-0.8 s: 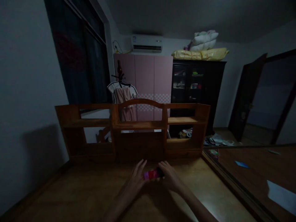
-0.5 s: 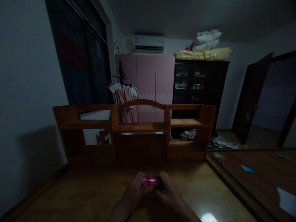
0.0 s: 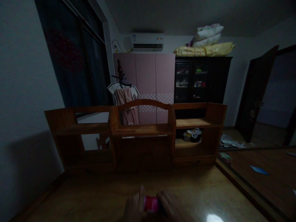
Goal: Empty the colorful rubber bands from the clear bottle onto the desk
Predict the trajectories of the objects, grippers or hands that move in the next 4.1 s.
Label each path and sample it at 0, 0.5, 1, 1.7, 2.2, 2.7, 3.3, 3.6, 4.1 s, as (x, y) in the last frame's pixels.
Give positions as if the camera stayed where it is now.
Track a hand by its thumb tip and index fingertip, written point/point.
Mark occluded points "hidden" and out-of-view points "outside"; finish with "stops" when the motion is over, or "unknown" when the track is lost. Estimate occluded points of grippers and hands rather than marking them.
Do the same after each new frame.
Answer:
clear plastic bottle: (154, 204) (162, 192) (157, 195) (159, 189) (158, 192) (159, 190) (159, 189) (159, 189) (161, 187)
purple bottle cap with loop: (147, 204) (151, 190) (144, 196) (148, 188) (146, 192) stops
bunch of colorful rubber bands: (152, 204) (160, 191) (155, 195) (157, 188) (156, 192) (158, 190) (157, 188) (158, 189) (159, 186)
left hand: (143, 196)/(146, 194) (152, 194)/(152, 183) (147, 191)/(148, 179) (150, 189)/(151, 183) (152, 189)/(152, 186) (155, 197)/(153, 187) (155, 198)/(152, 183) (153, 193)/(152, 187) (147, 185)/(151, 185)
right hand: (160, 211)/(156, 199) (174, 197)/(166, 185) (166, 200)/(159, 188) (168, 195)/(162, 182) (167, 196)/(161, 185) (169, 193)/(162, 181) (170, 195)/(163, 182) (172, 195)/(163, 182) (169, 193)/(165, 181)

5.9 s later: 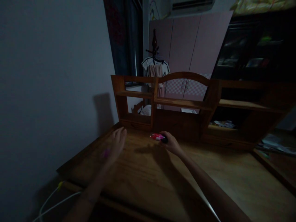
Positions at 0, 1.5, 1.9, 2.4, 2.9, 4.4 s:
clear plastic bottle: (159, 138) (143, 131) (143, 131) (143, 130) (142, 130) (145, 128)
bunch of colorful rubber bands: (158, 138) (138, 133) (139, 133) (140, 132) (139, 132) (136, 139)
left hand: (126, 129)/(127, 128) (130, 132)/(134, 130) (137, 131)/(140, 131) (136, 131)/(139, 131) (136, 133)/(139, 131) (133, 136)/(133, 134)
right hand: (162, 143)/(161, 135) (142, 131)/(148, 127) (142, 132)/(145, 128) (136, 134)/(137, 131) (135, 135)/(136, 132) (140, 132)/(142, 129)

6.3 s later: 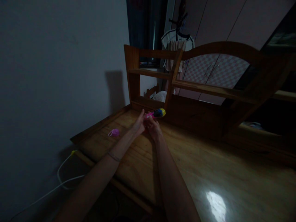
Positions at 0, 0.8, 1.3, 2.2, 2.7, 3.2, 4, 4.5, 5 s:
bunch of colorful rubber bands: (150, 115) (149, 115) (145, 122) (143, 123) (145, 125) (147, 122) (150, 117) (146, 125) (146, 125)
right hand: (150, 117)/(149, 114) (150, 117)/(152, 113) (150, 117)/(152, 114) (151, 117)/(151, 115) (148, 119)/(149, 117) (150, 119)/(150, 118) (155, 117)/(155, 113) stops

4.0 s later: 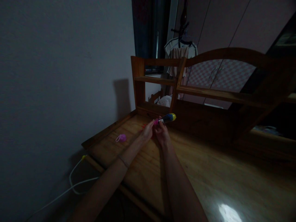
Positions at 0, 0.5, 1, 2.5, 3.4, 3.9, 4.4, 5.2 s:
clear plastic bottle: (166, 119) (164, 119) (163, 119) (156, 120) (160, 121) stops
bunch of colorful rubber bands: (156, 123) (153, 131) (152, 131) stops
left hand: (156, 119)/(160, 119) (155, 120)/(156, 120) (151, 119)/(152, 122) (146, 120)/(148, 123) (150, 117)/(156, 121) (154, 118)/(159, 119) (154, 119)/(158, 119) (152, 118)/(155, 119)
right hand: (160, 122)/(160, 118) (157, 123)/(159, 118) (156, 123)/(158, 119) (151, 125)/(153, 121) (153, 123)/(155, 122) (154, 124)/(156, 120) (154, 124)/(155, 120) (159, 118)/(153, 119)

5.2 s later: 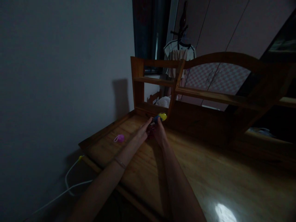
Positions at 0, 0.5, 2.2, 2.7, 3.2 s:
clear plastic bottle: (158, 120) (160, 122) (164, 121) stops
left hand: (151, 119)/(153, 119) (152, 121)/(154, 121) (163, 130)/(161, 121) (153, 119)/(158, 119) (155, 122)/(158, 119)
right hand: (157, 119)/(151, 119) (156, 123)/(163, 119) (160, 123)/(157, 121) (161, 123)/(159, 120) (163, 123)/(162, 119)

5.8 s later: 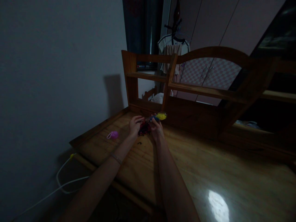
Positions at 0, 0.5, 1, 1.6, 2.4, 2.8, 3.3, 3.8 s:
left hand: (143, 123)/(142, 117) (141, 118)/(142, 117) (145, 115)/(146, 117) (149, 116)/(154, 114) (146, 114)/(151, 113) (146, 113)/(151, 112) (147, 118)/(150, 116) unknown

